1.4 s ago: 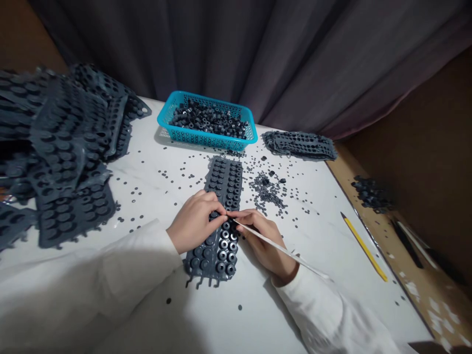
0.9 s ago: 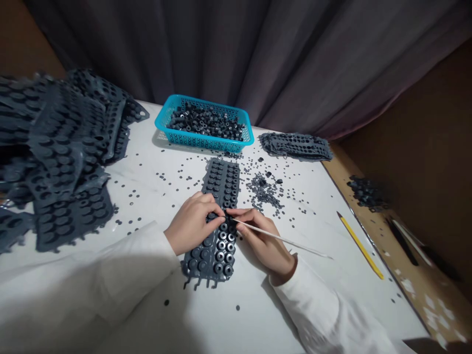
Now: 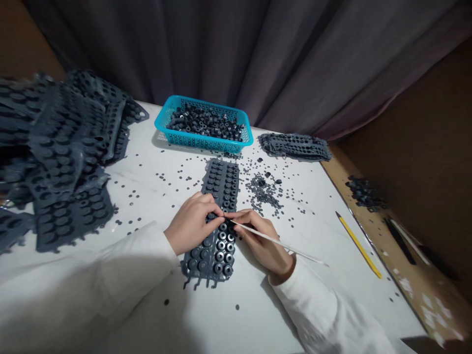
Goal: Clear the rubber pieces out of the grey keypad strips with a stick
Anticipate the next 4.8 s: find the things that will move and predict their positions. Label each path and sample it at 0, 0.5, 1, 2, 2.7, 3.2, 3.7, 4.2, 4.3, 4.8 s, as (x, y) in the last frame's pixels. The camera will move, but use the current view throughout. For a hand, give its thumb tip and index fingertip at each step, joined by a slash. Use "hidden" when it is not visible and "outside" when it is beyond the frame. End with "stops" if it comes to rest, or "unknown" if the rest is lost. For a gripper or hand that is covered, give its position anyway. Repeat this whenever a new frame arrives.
thin white stick: (279, 243) (287, 227) (281, 232) (280, 238) (281, 227) (281, 222) (278, 225) (277, 236) (275, 242) (283, 224)
left hand: (224, 217)/(223, 219) (222, 220)/(225, 217) (223, 219)/(224, 217) (222, 219)/(225, 217) (218, 214)/(223, 210) stops
right hand: (237, 226)/(237, 229) (248, 216)/(247, 218) (239, 224)/(237, 228) (238, 225)/(237, 227) (239, 213)/(238, 216) (240, 215)/(241, 218) (239, 215)/(238, 217) (239, 219)/(237, 223) (237, 220)/(234, 223) (245, 206)/(244, 208)

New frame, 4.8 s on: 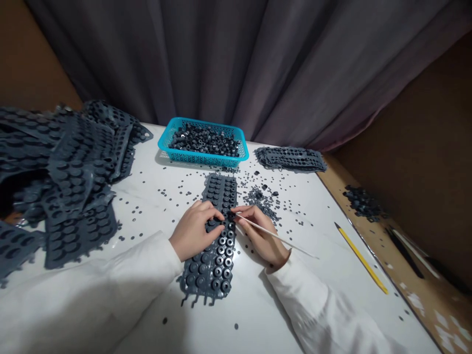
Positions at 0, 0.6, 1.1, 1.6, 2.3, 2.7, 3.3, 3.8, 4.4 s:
thin white stick: (277, 237) (272, 230) (272, 229) (270, 233) (272, 226) (266, 242) (267, 240) (260, 252) (255, 243)
left hand: (222, 224)/(223, 222) (218, 223)/(225, 217) (222, 219)/(224, 216) (221, 217)/(222, 219) (221, 214)/(222, 212) (240, 347)/(259, 314) (240, 321)/(254, 282) (230, 309)/(244, 265) (230, 311)/(244, 265)
right hand: (241, 220)/(240, 221) (236, 223)/(235, 224) (236, 223)/(236, 225) (236, 225)/(233, 226) (238, 216)/(237, 219) (234, 223)/(230, 223) (235, 223)/(231, 222) (231, 225)/(226, 223) (234, 211)/(229, 212)

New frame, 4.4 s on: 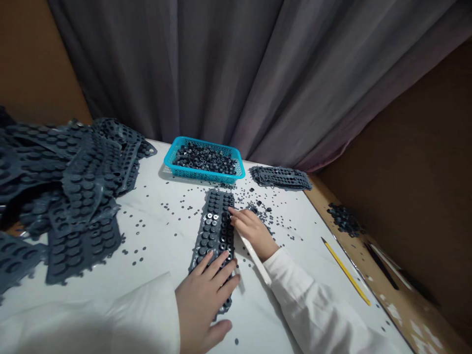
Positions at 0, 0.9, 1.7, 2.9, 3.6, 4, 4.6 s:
thin white stick: (254, 256) (255, 232) (252, 230) (253, 232) (248, 236) (254, 227) (249, 228)
right hand: (234, 225)/(229, 226) (240, 214)/(235, 213) (237, 210)/(233, 212) (232, 217)/(230, 216) (231, 212)/(227, 215) (233, 215)/(232, 215) (233, 206)/(231, 208)

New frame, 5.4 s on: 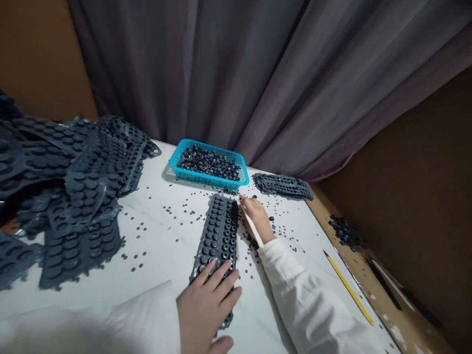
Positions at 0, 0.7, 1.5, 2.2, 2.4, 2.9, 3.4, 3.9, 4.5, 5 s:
thin white stick: (253, 228) (253, 225) (256, 216) (303, 273) (305, 282) (291, 270) (305, 288) (302, 293) (298, 290) (298, 290)
left hand: (239, 346)/(244, 291) (238, 345)/(243, 291) (236, 345)/(245, 293) (220, 249)/(210, 236) (227, 237)/(226, 237) (230, 259)/(222, 236) (230, 257)/(222, 242) (231, 257)/(225, 245) stops
right hand: (240, 207)/(236, 208) (240, 205)/(236, 204) (245, 198)/(242, 194) (271, 249)/(270, 252) (271, 259)/(268, 262) (252, 254)/(252, 256) (257, 262)/(259, 266) (254, 269)/(256, 269) stops

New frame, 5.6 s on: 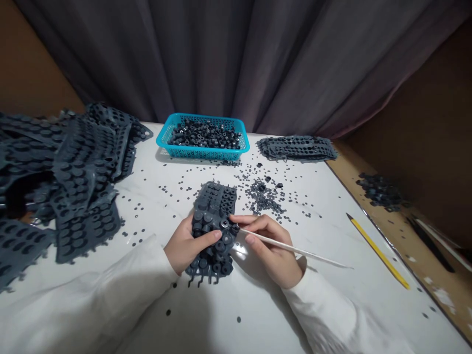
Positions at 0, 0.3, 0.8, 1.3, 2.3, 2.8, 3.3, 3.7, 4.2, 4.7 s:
grey rubber keypad strip: (214, 228) (214, 228) (213, 229) (215, 232) (214, 233) (214, 233) (214, 234) (215, 232) (212, 234) (220, 238)
thin white stick: (296, 249) (297, 256) (300, 254) (300, 265) (296, 285) (298, 287) (301, 283) (302, 256) (296, 251) (283, 230)
left hand: (223, 228)/(217, 216) (223, 230)/(218, 214) (221, 227)/(217, 216) (224, 233)/(217, 214) (226, 234)/(221, 222) (225, 233)/(220, 223) (225, 234)/(222, 223) (225, 233)/(217, 218) (221, 237)/(217, 218) (227, 246)/(222, 226)
right hand: (248, 234)/(247, 235) (246, 238)/(245, 240) (253, 239)/(251, 241) (244, 241)/(242, 242) (240, 251)/(237, 254) (242, 252)/(238, 253) (247, 242)/(246, 245) (251, 234)/(252, 238) (247, 235)/(250, 239) (264, 217)/(263, 223)

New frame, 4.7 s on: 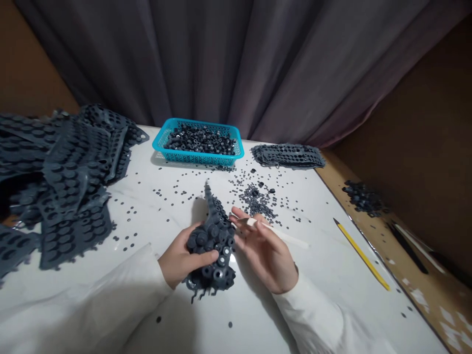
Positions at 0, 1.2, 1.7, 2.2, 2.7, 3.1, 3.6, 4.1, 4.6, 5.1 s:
grey rubber keypad strip: (213, 242) (207, 272) (208, 272) (207, 273) (206, 272) (206, 272) (206, 272) (205, 273) (204, 277) (205, 279)
thin white stick: (274, 233) (293, 263) (292, 270) (290, 271) (289, 274) (291, 277) (288, 271) (289, 274) (288, 267) (289, 268)
left hand: (220, 249)/(215, 230) (221, 242)/(223, 230) (218, 240)/(219, 232) stops
right hand: (256, 221)/(255, 227) (239, 250)/(241, 254) (236, 255)/(238, 256) (235, 255)/(237, 256) (235, 254)/(237, 255) (236, 253)/(235, 255) (235, 252)/(237, 255) (236, 252)/(237, 255) (236, 248)/(239, 251) (236, 248)/(238, 253)

